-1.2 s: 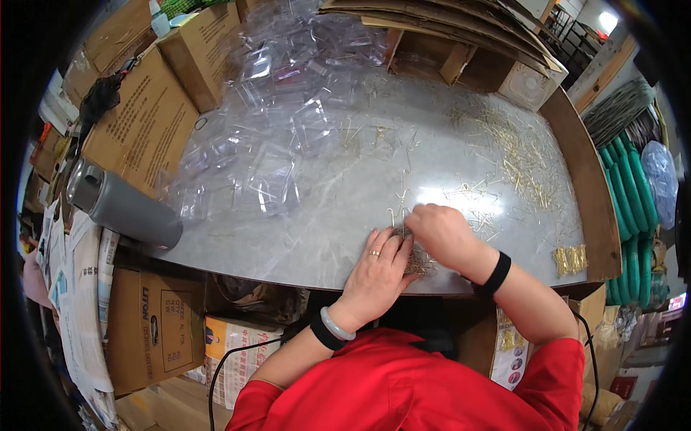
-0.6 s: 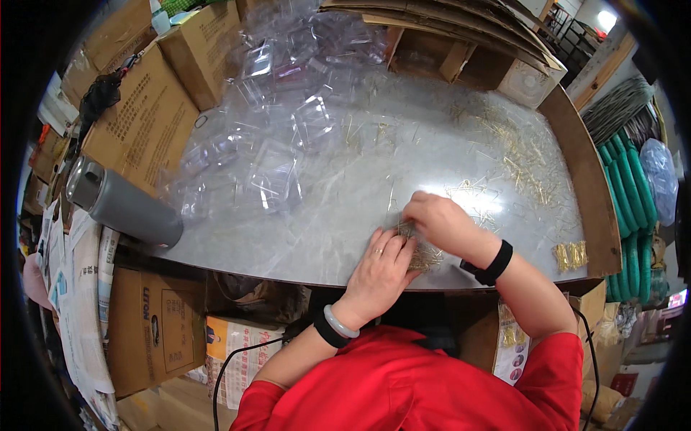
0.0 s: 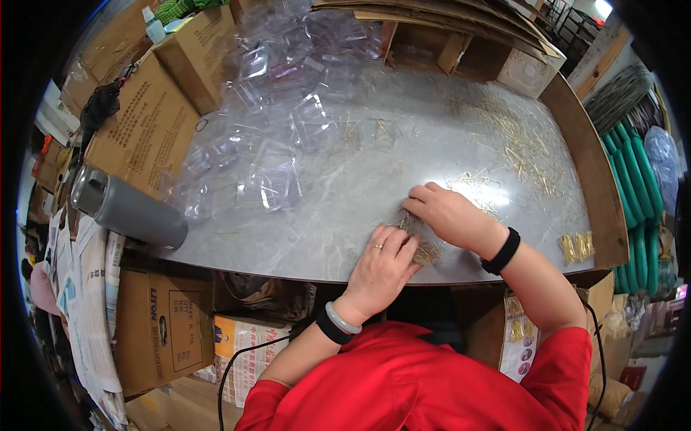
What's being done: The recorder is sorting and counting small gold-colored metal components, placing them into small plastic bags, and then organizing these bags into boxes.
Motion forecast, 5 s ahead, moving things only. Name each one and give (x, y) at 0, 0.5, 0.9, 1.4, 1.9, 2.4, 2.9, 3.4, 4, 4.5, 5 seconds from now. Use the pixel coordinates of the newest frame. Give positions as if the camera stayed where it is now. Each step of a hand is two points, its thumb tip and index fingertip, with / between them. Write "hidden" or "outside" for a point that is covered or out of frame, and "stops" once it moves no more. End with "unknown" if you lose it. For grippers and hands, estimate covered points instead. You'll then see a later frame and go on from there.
bunch of gold metal hooks: (418, 245) (414, 245) (416, 247) (418, 251) (408, 251) (393, 252) (399, 249) (400, 245) (423, 250) (421, 253) (412, 251)
left hand: (416, 268)/(416, 237) (414, 259)/(398, 216) (414, 260)/(409, 225) (411, 264)/(414, 234) (399, 267)/(403, 220) (378, 273)/(380, 225) (390, 269)/(391, 228) (394, 258)/(394, 231) (416, 272)/(418, 226) (410, 268)/(423, 226) (404, 269)/(419, 218)
right hand: (426, 215)/(408, 205) (448, 229)/(430, 212) (452, 252)/(441, 227) (457, 232)/(458, 205) (411, 262)/(417, 221) (404, 274)/(409, 236) (404, 269)/(411, 232) (423, 257)/(416, 235) (438, 267)/(440, 235) (428, 265)/(435, 219) (423, 263)/(425, 234)

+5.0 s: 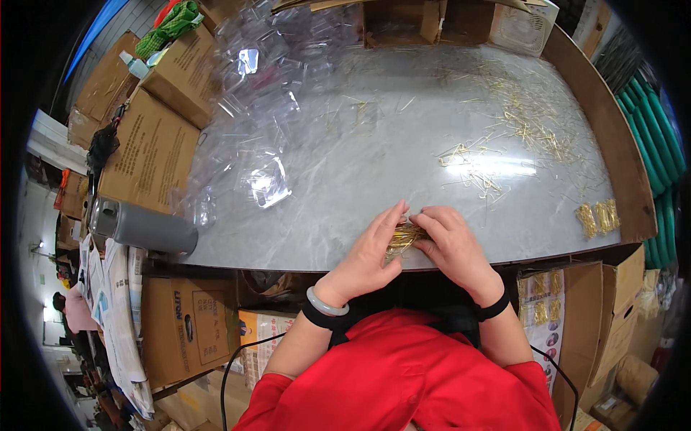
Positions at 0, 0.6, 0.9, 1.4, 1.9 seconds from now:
bunch of gold metal hooks: (404, 236) (400, 237) (393, 239) (393, 230) (422, 229)
left hand: (398, 255)/(404, 201) (398, 254)/(404, 205) (375, 254)/(365, 224) (390, 252)/(383, 219) (411, 248)/(413, 210)
right hand: (419, 247)/(415, 217) (408, 252)/(408, 220) (411, 256)/(404, 222) (418, 247)/(403, 224) (443, 247)/(443, 206)

